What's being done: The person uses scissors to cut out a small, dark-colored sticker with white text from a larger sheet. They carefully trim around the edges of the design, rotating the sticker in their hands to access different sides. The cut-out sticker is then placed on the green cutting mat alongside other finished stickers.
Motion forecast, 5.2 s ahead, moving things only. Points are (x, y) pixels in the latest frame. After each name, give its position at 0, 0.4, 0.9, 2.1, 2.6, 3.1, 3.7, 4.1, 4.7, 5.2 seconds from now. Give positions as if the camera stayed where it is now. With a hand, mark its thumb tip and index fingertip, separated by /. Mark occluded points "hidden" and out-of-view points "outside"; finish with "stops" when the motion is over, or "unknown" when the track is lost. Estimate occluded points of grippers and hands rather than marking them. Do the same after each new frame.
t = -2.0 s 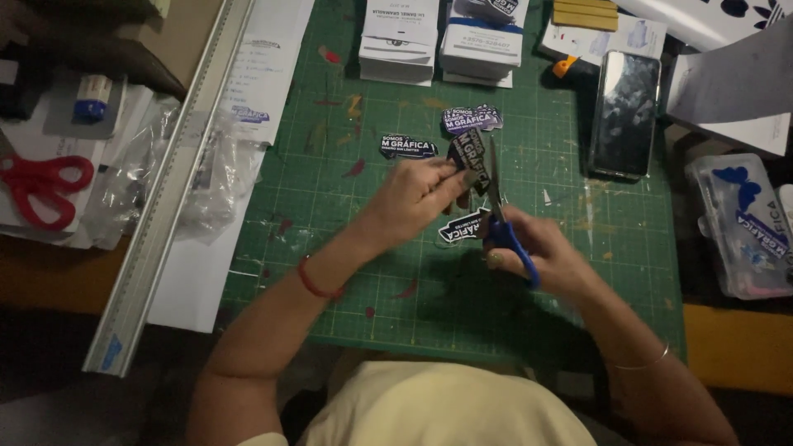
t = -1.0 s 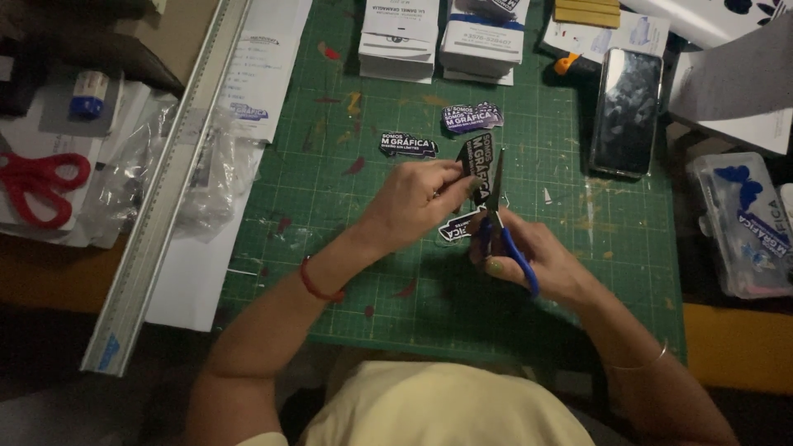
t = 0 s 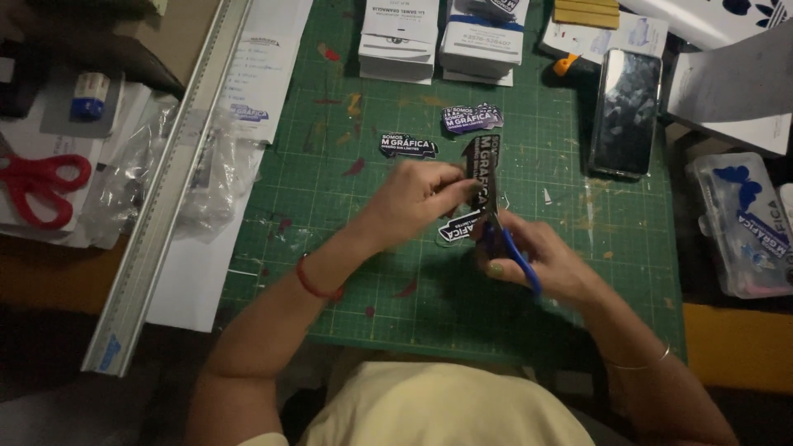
black sticker with white text: (484, 166) (489, 166) (485, 167) (486, 175) (487, 177) (491, 178) (490, 180) (490, 183) (490, 187) (496, 197)
left hand: (477, 190)/(462, 208) (477, 186)/(465, 206) (484, 193)/(474, 208) (483, 200)/(467, 221) (486, 200)/(465, 224) (489, 202)/(475, 222) (485, 202)/(472, 225) (488, 204)/(473, 229) (486, 192)/(472, 214) (495, 194)/(478, 239)

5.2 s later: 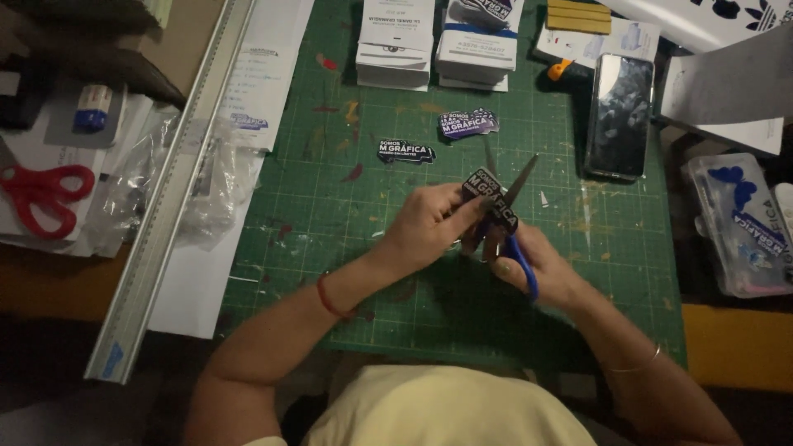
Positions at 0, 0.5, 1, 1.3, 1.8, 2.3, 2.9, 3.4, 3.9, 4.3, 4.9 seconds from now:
black sticker with white text: (491, 201) (489, 198) (480, 206) (487, 209) (493, 208) (490, 206) (483, 215) (481, 223) stops
left hand: (489, 198)/(473, 243) (484, 205)/(468, 238) (474, 209)/(464, 231) (482, 213)/(467, 239) (492, 212)/(479, 248) (487, 209)/(481, 235) (483, 216)/(467, 239) (477, 222)/(468, 243) (473, 224)/(467, 245) stops

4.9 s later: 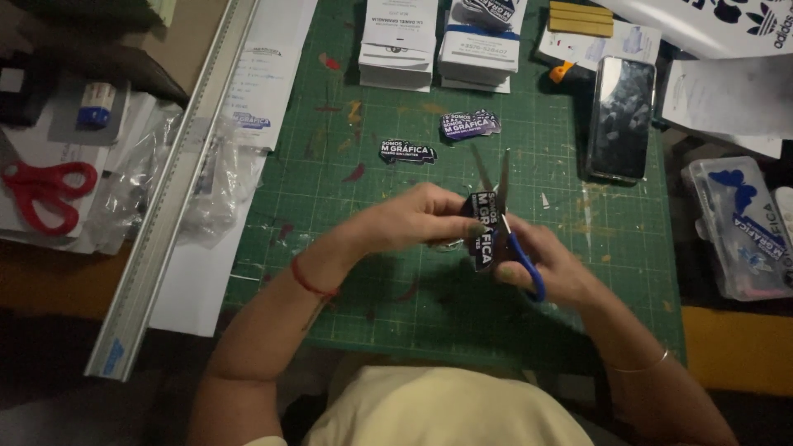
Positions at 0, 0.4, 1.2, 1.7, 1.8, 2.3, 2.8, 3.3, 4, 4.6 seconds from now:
blue-handled scissors: (502, 225) (513, 221) (507, 222) (500, 227) (500, 228) (495, 236) (524, 215) (544, 202) (556, 189) (547, 185)
black sticker with white text: (483, 229) (495, 222) (489, 228) (472, 232) (471, 233) (458, 239) (415, 139) (399, 141) (399, 150) (399, 150)
black sticker with white text and border: (457, 238) (457, 238) (457, 238) (457, 238) (457, 238) (457, 238) (457, 238) (457, 238) (457, 238) (488, 211)
left hand: (474, 229)/(476, 242) (485, 217)/(492, 216) (488, 207)/(483, 229) (473, 211)/(471, 230) (474, 215)/(473, 233) (461, 219)/(472, 227) (405, 128)/(415, 118) (386, 136)/(386, 114) (480, 230)/(443, 215) (469, 225)/(470, 212)
right hand: (489, 270)/(478, 248) (488, 266)/(484, 245) (485, 270)/(481, 252) (485, 273)/(476, 250) (482, 275)/(476, 254) (490, 283)/(483, 262) (524, 262)/(499, 241) (533, 245)/(511, 224) (534, 227)/(524, 209) (510, 222)/(519, 188)

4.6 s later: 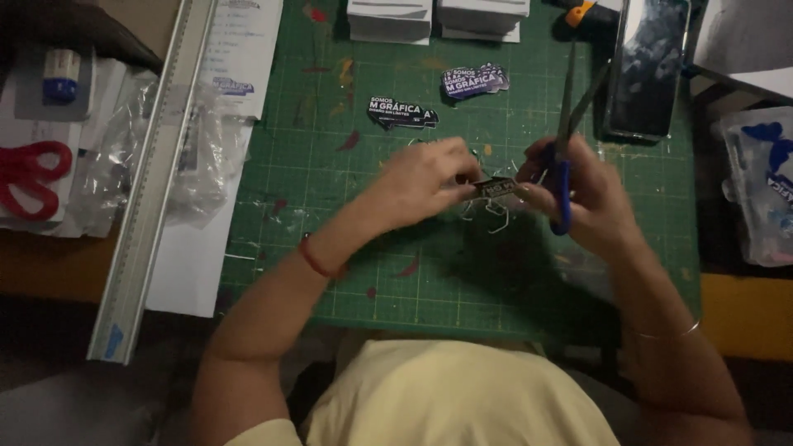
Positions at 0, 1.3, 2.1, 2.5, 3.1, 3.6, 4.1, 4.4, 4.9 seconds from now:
blue-handled scissors: (561, 147) (502, 193) (503, 192) (503, 193) (504, 193) (511, 189) (558, 170) (550, 171) (497, 202)
black sticker with white text and border: (492, 188) (460, 169) (455, 174) (451, 184) (450, 199) (458, 216) (515, 206) (532, 197) (485, 153)
left hand: (473, 194)/(474, 180) (466, 158)/(445, 176) (462, 158)/(450, 177) (466, 163)/(452, 180) (468, 170)/(455, 189) (474, 182)/(461, 198) (511, 218)/(502, 214) (496, 194)/(504, 187) (468, 163)/(470, 158)
right hand: (518, 191)/(529, 153) (485, 244)/(476, 211) (491, 239)/(482, 219) (489, 241)/(481, 219) (493, 242)/(483, 219) (493, 238)/(491, 216) (520, 201)/(524, 194) (508, 202)/(512, 191) (471, 256)/(467, 213)

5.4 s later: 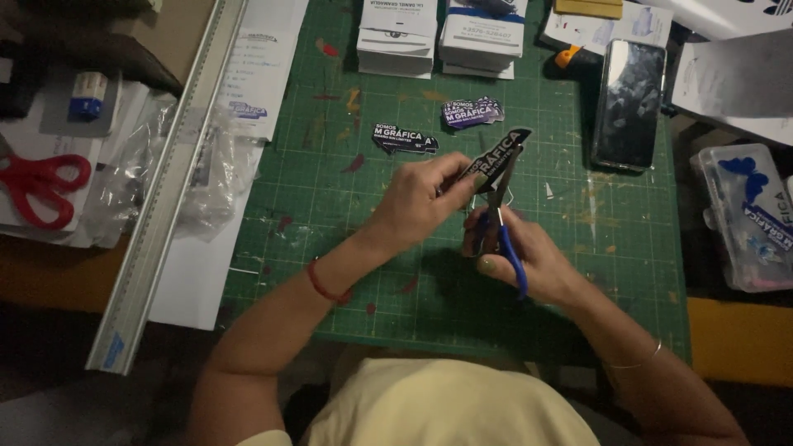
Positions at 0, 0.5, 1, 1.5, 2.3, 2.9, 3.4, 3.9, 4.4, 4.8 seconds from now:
blue-handled scissors: (496, 217) (495, 215) (490, 219) (490, 218) (509, 215) (509, 214) (515, 211) (523, 208) (527, 202) (514, 200)
black sticker with white text and border: (497, 160) (500, 160) (505, 168) (505, 168) (494, 166) (496, 171) (501, 178) (507, 187) (508, 186) (490, 179)
left hand: (475, 183)/(478, 181) (476, 178)/(475, 179) (476, 176)/(467, 189) (477, 176)/(468, 193) (493, 194)/(475, 227) (492, 202)/(476, 230) (500, 208)/(490, 240) (499, 218)/(493, 244) (497, 219)/(490, 238) (473, 204)/(494, 176)
right hand: (470, 266)/(468, 232) (476, 262)/(470, 235) (475, 270)/(469, 247) (473, 267)/(469, 244) (491, 267)/(483, 252) (485, 266)/(479, 248) (492, 261)/(486, 252) (496, 249)/(488, 234) (501, 242)/(492, 226) (485, 244)/(482, 222)

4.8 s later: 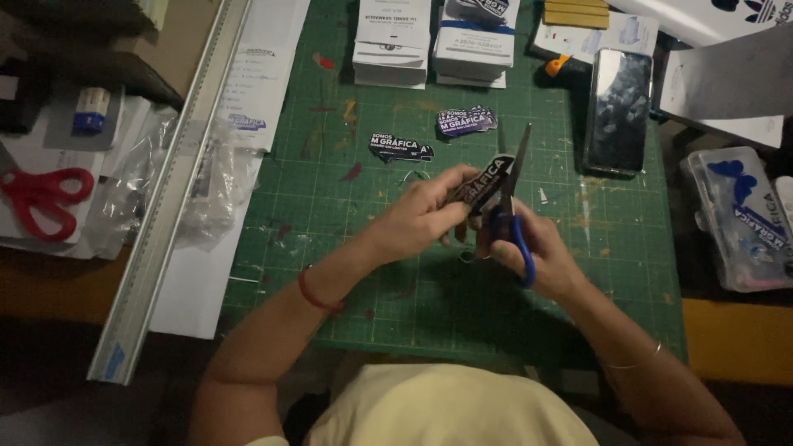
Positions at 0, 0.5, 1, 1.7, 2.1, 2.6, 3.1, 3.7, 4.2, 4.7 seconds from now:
blue-handled scissors: (507, 206) (499, 214) (498, 217) (497, 216) (493, 219) (490, 226) (502, 220) (505, 217) (504, 213) (502, 206)
black sticker with white text and border: (483, 186) (475, 193) (474, 197) (472, 197) (463, 199) (458, 205) (482, 220) (485, 223) (477, 220) (465, 189)
left hand: (467, 210)/(487, 183) (467, 199)/(476, 203) (470, 200)/(473, 205) (469, 202)/(471, 213) (457, 201)/(467, 210) (451, 205)/(458, 215) (484, 214)/(478, 242) (481, 219)/(482, 243) (474, 214)/(477, 234) (456, 188)/(476, 156)
right hand: (480, 249)/(477, 228) (478, 257)/(471, 235) (479, 268)/(477, 256) (477, 263)/(477, 251) (478, 267)/(470, 246) (477, 272)/(472, 252) (481, 268)/(467, 244) (481, 261)/(469, 241) (481, 260)/(472, 242) (488, 249)/(478, 231)

